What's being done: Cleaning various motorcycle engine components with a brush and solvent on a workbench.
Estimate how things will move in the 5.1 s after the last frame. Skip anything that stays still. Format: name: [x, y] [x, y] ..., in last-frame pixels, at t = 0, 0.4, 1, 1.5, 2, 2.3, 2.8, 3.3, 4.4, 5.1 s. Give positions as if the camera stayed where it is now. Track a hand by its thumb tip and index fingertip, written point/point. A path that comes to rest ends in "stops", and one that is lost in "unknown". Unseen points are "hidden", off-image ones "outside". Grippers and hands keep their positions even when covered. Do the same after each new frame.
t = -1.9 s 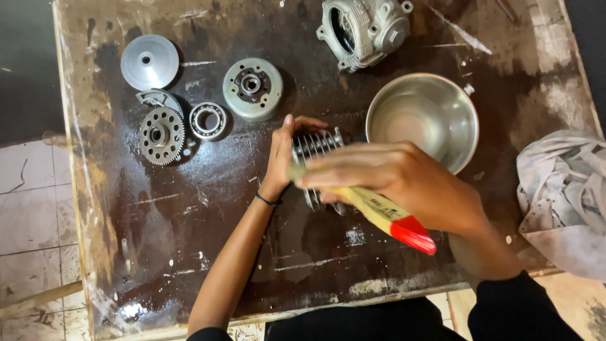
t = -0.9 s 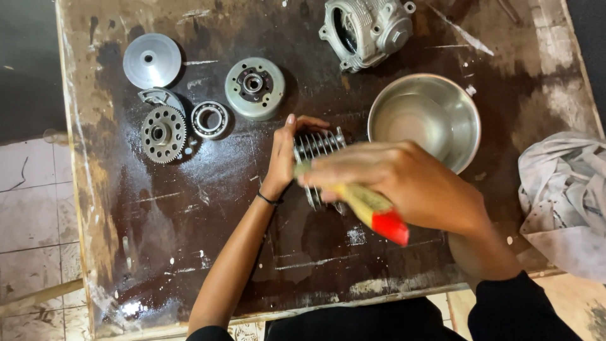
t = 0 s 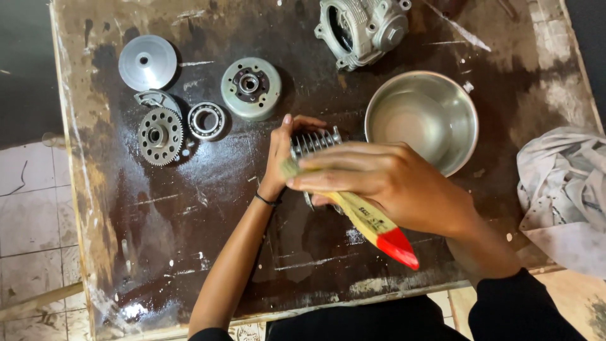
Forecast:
wooden paintbrush with red-tipped handle: [352, 208] [331, 213] [353, 200] [350, 192] [340, 194] [330, 186] [315, 191] [345, 232] [339, 211] [343, 201]
right hand: [323, 203]/[299, 187] [334, 231]/[312, 214] [329, 207]/[303, 188] [334, 187]/[309, 180] [328, 199]/[308, 184] [318, 180]/[298, 164] [316, 181]/[290, 166] [327, 228]/[308, 204] [323, 211]/[306, 203] [328, 211]/[307, 195]

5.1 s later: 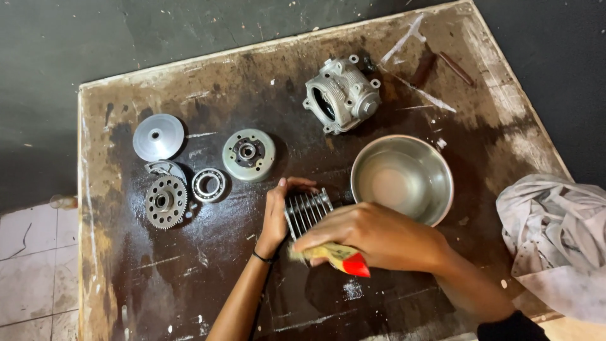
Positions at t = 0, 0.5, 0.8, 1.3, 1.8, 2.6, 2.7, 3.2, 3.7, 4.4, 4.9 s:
wooden paintbrush with red-tipped handle: [331, 256] [332, 255] [334, 255] [325, 249] [327, 243] [292, 227] [292, 220] [302, 247] [293, 220] [307, 223] [307, 232]
left hand: [277, 180]/[311, 187] [278, 179]/[313, 186] [276, 182]/[310, 187] [280, 182]/[312, 190] [280, 183]/[313, 189] [285, 193]/[301, 190] [281, 182]/[308, 192] [279, 181]/[312, 189] [283, 184]/[310, 193] [285, 188]/[313, 190] [281, 180]/[315, 188]
right hand: [318, 265]/[299, 251] [317, 246]/[291, 232] [317, 257]/[295, 247] [321, 229]/[289, 223] [312, 234]/[291, 220] [300, 220]/[281, 207] [301, 218]/[280, 203] [311, 247]/[286, 231] [302, 218]/[283, 205] [311, 236]/[298, 229] [306, 230]/[289, 217]

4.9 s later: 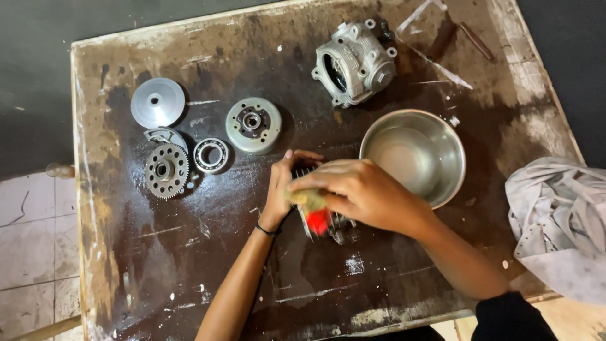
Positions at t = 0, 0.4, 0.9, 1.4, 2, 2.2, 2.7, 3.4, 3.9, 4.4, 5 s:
wooden paintbrush with red-tipped handle: [312, 206] [313, 224] [313, 259] [311, 207] [309, 213] [318, 199] [311, 213] [309, 216] [315, 196] [308, 209] [313, 204]
right hand: [311, 204]/[293, 190] [316, 213]/[292, 200] [326, 252]/[299, 238] [312, 230]/[302, 210] [313, 237]/[308, 226] [314, 233]/[311, 220] [315, 247]/[311, 235] [314, 247]/[312, 230] [312, 228]/[314, 208] [312, 244]/[318, 225] [311, 233]/[312, 215]

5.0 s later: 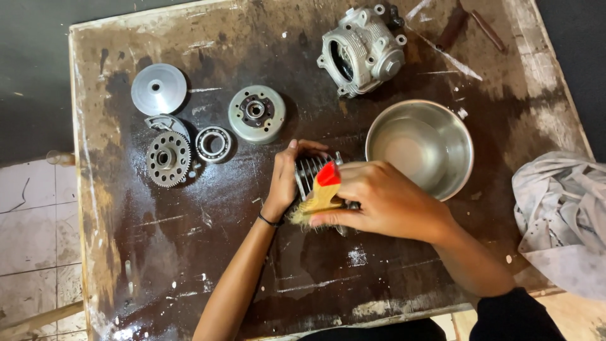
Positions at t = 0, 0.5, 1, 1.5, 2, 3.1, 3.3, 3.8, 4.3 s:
wooden paintbrush with red-tipped handle: [318, 197] [312, 210] [314, 214] [323, 192] [316, 211] [319, 198] [317, 198] [319, 193] [314, 215]
right hand: [316, 226]/[317, 208] [316, 239]/[317, 218] [317, 235]/[314, 219] [317, 217]/[310, 200] [320, 239]/[311, 233] [316, 227]/[312, 217] [315, 223]/[309, 213] [314, 220]/[309, 208] [318, 237]/[324, 220]

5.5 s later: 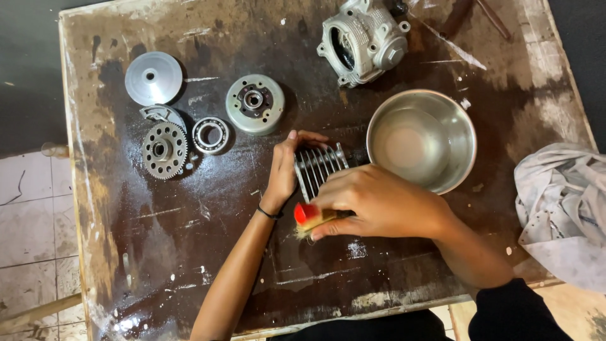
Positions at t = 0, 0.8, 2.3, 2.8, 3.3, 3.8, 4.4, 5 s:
wooden paintbrush with red-tipped handle: [310, 220] [313, 211] [318, 196] [308, 214] [314, 204] [324, 189] [317, 198] [316, 196]
right hand: [316, 240]/[307, 218] [317, 233]/[309, 222] [314, 222]/[312, 201] [315, 239]/[312, 221] [314, 226]/[312, 213] [317, 216]/[313, 202] [319, 222]/[320, 205] [319, 227]/[330, 212]

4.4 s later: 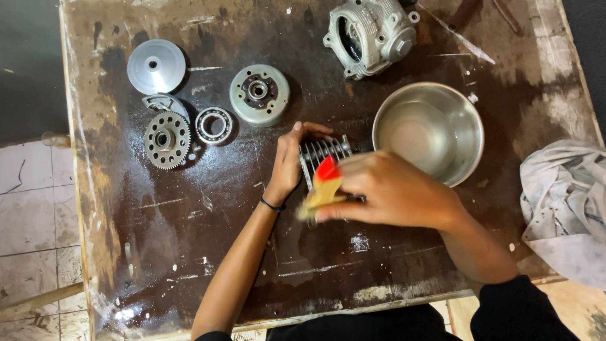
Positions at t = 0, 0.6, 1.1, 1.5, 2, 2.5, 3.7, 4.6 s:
wooden paintbrush with red-tipped handle: [321, 191] [320, 190] [321, 190] [321, 185] [323, 183] [316, 199] [317, 194] [325, 174]
right hand: [323, 215]/[324, 199] [322, 221]/[334, 206] [322, 217]/[335, 203] [317, 213]/[318, 197] [321, 215]/[326, 202] [323, 230]/[328, 209] [324, 228]/[328, 208] [321, 213]/[333, 196]

